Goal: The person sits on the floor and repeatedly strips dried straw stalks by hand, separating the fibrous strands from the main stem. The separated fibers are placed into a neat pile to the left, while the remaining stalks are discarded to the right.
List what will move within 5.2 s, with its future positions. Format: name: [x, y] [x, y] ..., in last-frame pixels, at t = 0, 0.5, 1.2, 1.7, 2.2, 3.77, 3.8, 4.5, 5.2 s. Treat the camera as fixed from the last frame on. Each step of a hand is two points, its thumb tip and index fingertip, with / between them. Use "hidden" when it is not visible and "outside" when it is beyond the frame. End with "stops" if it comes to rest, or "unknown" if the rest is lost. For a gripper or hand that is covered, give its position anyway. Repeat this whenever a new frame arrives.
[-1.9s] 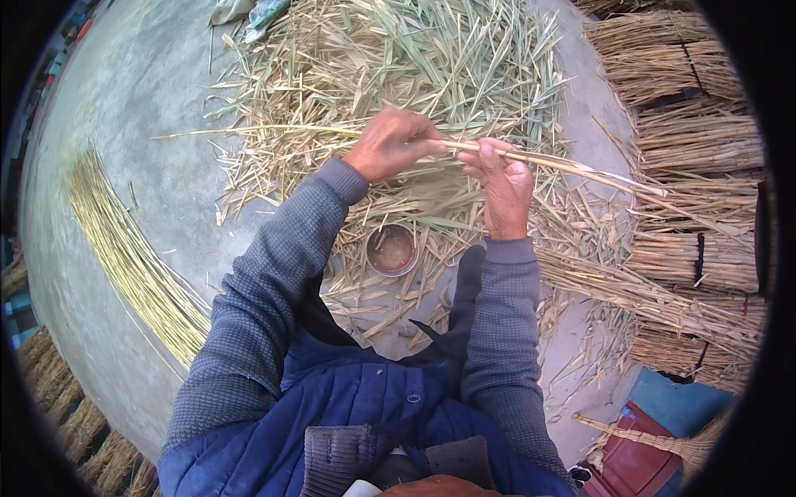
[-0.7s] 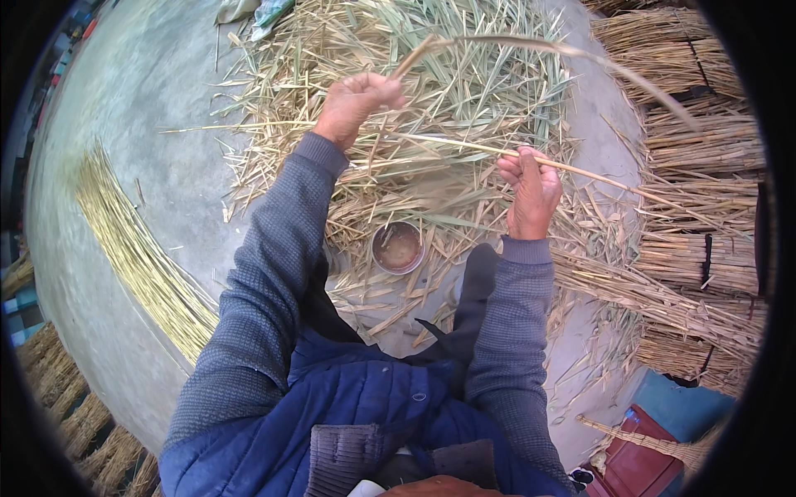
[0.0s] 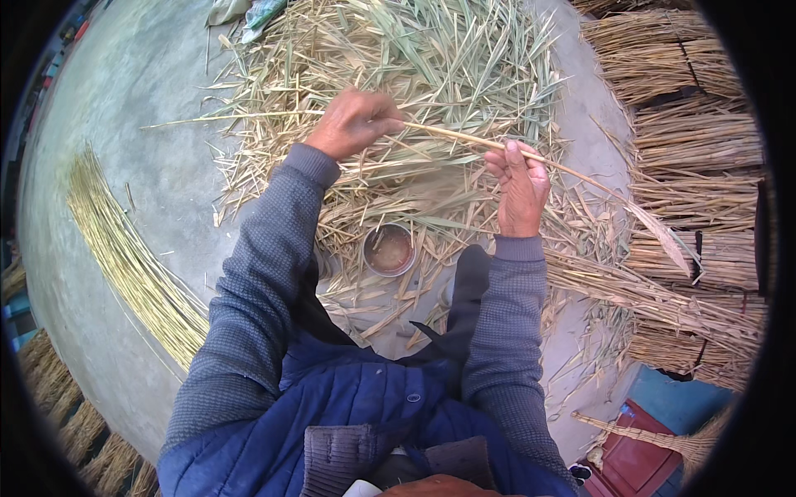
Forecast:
long thin straw stalk: [429, 129] [450, 139] [418, 128] [428, 129] [422, 135] [403, 142] [403, 142] [384, 133] [306, 117]
long pale dried leaf: [657, 231] [631, 227] [630, 216] [634, 221] [611, 186] [378, 39] [365, 36] [414, 81] [414, 81]
left hand: [400, 130]/[392, 124] [448, 148]/[444, 138] [388, 118]/[380, 97] [366, 79]/[361, 79] [410, 139]/[399, 132] [375, 97]/[369, 99] [356, 79]/[350, 82] [399, 135]/[385, 133] [431, 141]/[416, 126]
right hand: [516, 144]/[509, 141] [496, 144]/[485, 141] [512, 144]/[507, 142] [518, 145]/[513, 145] [498, 141]/[492, 141] [510, 147]/[497, 146] [511, 146]/[498, 145] [508, 146]/[508, 132] [525, 141]/[519, 129]

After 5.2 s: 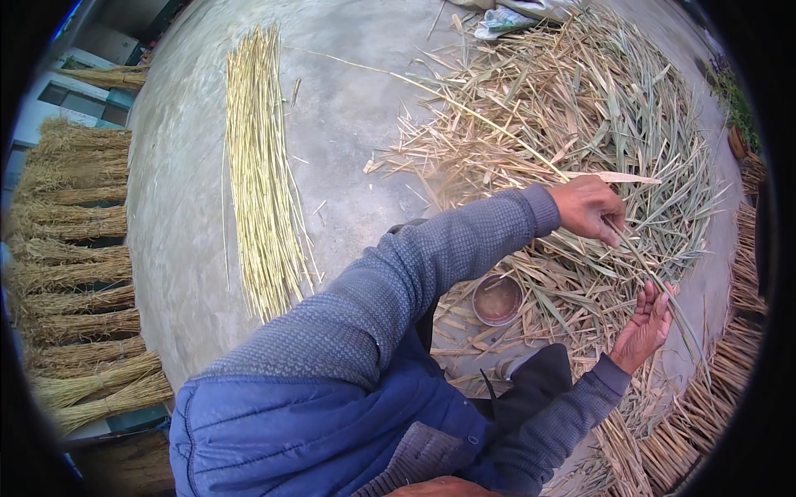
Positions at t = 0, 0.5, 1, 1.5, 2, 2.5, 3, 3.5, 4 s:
long thin straw stalk: [535, 154] [562, 181] [560, 190] [568, 202] [570, 203] [553, 192] [544, 199] [546, 189] [552, 187]
left hand: [613, 249]/[610, 228] [619, 251]/[620, 240] [587, 149]/[582, 132] [593, 228]/[587, 220] [587, 172]/[582, 154] [585, 223]/[579, 212] [614, 270]/[610, 255] [595, 146]/[585, 146] [622, 260]/[621, 250]
right hand: [666, 295]/[666, 281] [643, 277]/[639, 266] [652, 287]/[650, 276] [658, 291]/[659, 280] [658, 292]/[658, 281] [663, 295]/[659, 288] [650, 292]/[653, 283] [654, 299]/[655, 297] [652, 288]/[652, 281]

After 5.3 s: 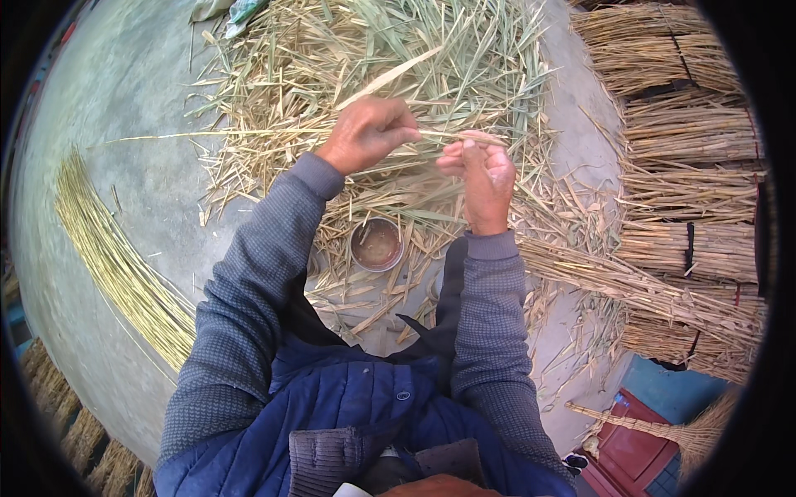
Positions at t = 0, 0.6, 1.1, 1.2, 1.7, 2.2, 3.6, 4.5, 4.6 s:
long thin straw stalk: [311, 132] [304, 130] [306, 135] [303, 144] [300, 148] [271, 155] [135, 313] [190, 376] [201, 352]
left hand: [419, 135]/[407, 131] [407, 128]/[396, 123] [440, 146]/[433, 138] [434, 146]/[429, 140] [425, 153]/[421, 151] [387, 109]/[363, 103] [181, 324]/[178, 326] [441, 448]/[436, 418] [370, 398]/[318, 353]
right hand: [470, 138]/[462, 138] [460, 151]/[464, 149] [479, 140]/[465, 135] [475, 141]/[460, 136] [458, 151]/[446, 144] [445, 153]/[432, 152] [450, 168]/[456, 155] [311, 308]/[304, 263] [367, 323]/[359, 275]

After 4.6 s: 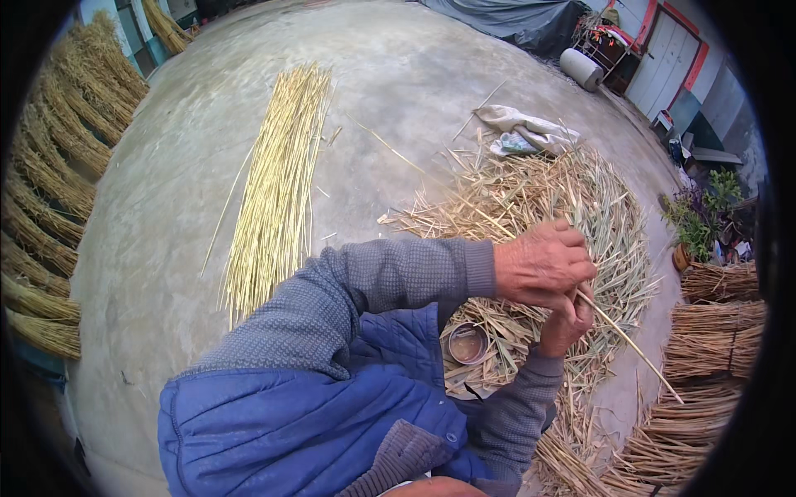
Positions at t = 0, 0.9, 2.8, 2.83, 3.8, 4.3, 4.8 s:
long thin straw stalk: [510, 239] [354, 90] [375, 76] [379, 78] hidden hidden [355, 49]
left hand: [556, 309]/[578, 264] outside outside outside unknown
right hand: [570, 285]/[573, 274] [610, 286]/[607, 282] [533, 328]/[533, 330] [532, 329]/[533, 331] [526, 331]/[527, 333] stops

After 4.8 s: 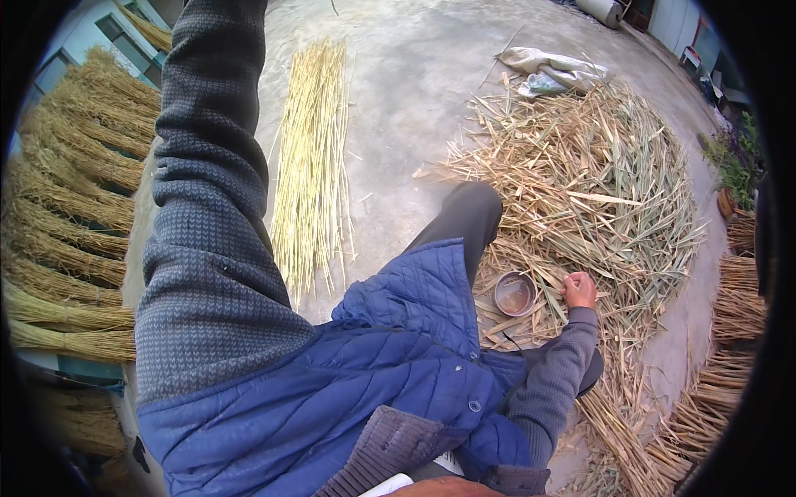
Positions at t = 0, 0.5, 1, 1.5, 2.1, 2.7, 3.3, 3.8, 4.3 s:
long thin straw stalk: [333, 6] [227, 184] [259, 193] [318, 192] hidden hidden hidden hidden hidden
long straw stalk with dry sheaths: hidden hidden hidden hidden hidden hidden hidden [666, 393] [671, 265]
left hand: outside [247, 131]/[254, 135] [262, 157]/[280, 151] [321, 198]/[328, 199] [503, 126]/[498, 130] [563, 282]/[563, 276] [548, 283]/[555, 276] [568, 269]/[576, 259] [604, 203]/[610, 193]
right hand: [566, 277]/[570, 279] [562, 283]/[565, 285] [557, 295]/[561, 297] [577, 290]/[578, 287] [580, 416]/[583, 416] [609, 425]/[605, 432] [615, 436]/[607, 444] [673, 394]/[669, 399] [671, 258]/[666, 262]

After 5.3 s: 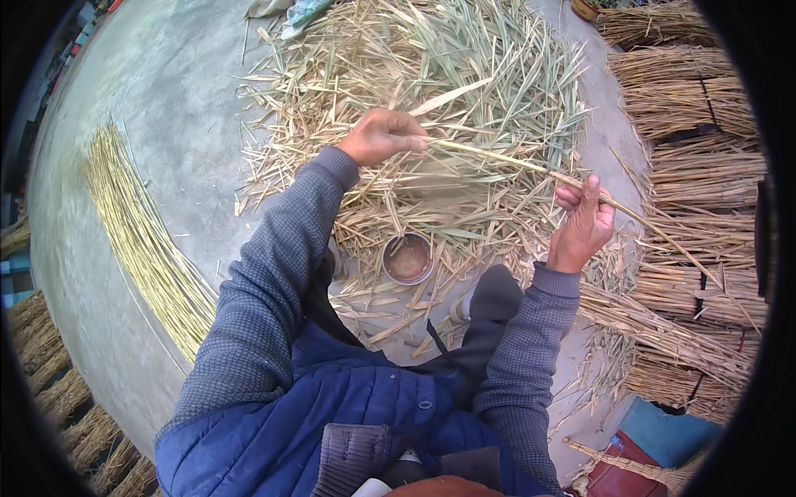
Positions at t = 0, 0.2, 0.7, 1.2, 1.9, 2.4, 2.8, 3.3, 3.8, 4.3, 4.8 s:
long straw stalk with dry sheaths: [566, 179] [574, 181] [577, 196] [580, 202] [569, 201] [566, 197] [567, 197] [568, 194] [578, 190] [538, 179] [515, 172]
left hand: [424, 147]/[421, 139] [409, 123]/[404, 123] [454, 155]/[453, 133] [461, 177]/[460, 159] [387, 89]/[375, 86] [435, 152]/[432, 145] [412, 114]/[403, 98] [410, 97]/[408, 98] [398, 145]/[390, 139] [467, 165]/[459, 156] [462, 158]/[458, 147]
right hand: [596, 177]/[586, 182] [600, 176]/[590, 181] [561, 176]/[553, 173] [546, 182]/[537, 178] [552, 182]/[541, 183] [552, 179]/[540, 179] [546, 182]/[540, 177] [546, 177]/[540, 174] [564, 177]/[556, 175] [538, 176]/[538, 167] [535, 174]/[530, 171]

